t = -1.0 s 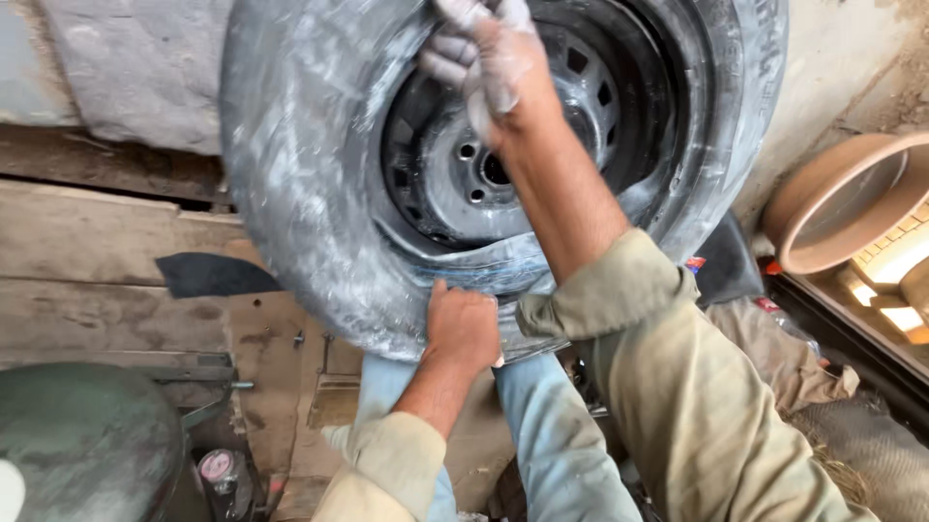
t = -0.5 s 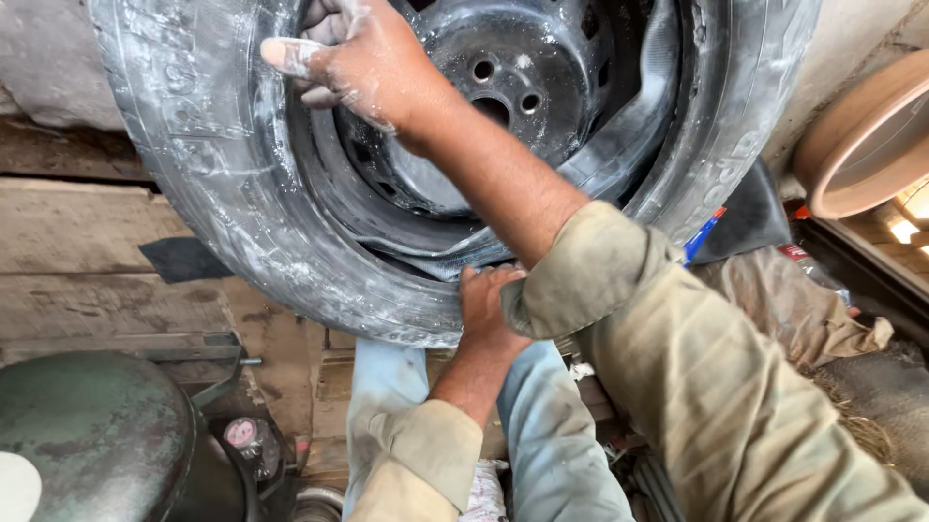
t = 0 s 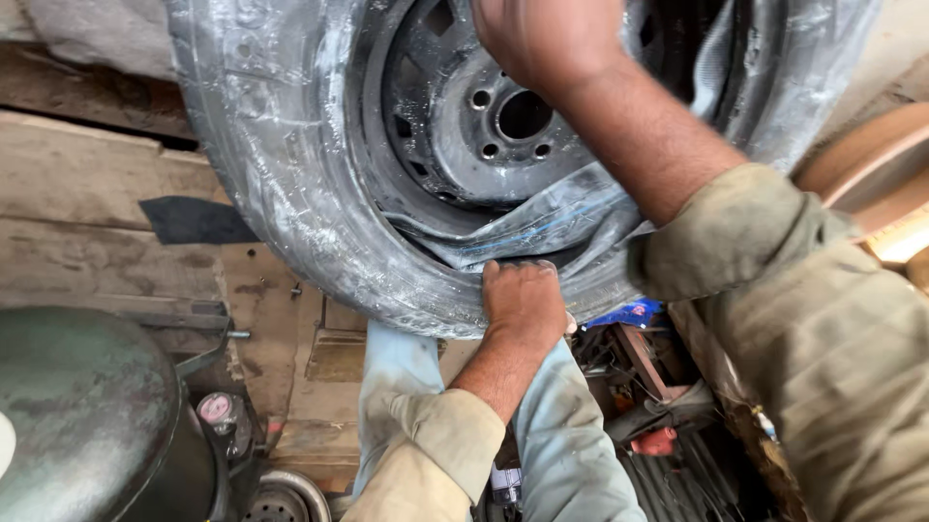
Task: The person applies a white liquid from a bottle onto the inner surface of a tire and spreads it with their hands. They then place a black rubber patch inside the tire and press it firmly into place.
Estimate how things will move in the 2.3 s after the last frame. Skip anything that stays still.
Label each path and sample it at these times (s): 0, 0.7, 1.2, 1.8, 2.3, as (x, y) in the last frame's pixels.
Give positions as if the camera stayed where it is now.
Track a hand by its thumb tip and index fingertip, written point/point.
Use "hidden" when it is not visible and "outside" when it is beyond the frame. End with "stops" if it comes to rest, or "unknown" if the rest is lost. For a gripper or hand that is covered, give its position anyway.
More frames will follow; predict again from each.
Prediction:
left hand: (555, 308)/(544, 287) (535, 301)/(535, 297) (540, 284)/(536, 277) (534, 277)/(494, 228) (386, 11)/outside
right hand: (493, 13)/(512, 19) (517, 28)/(535, 30) outside outside outside

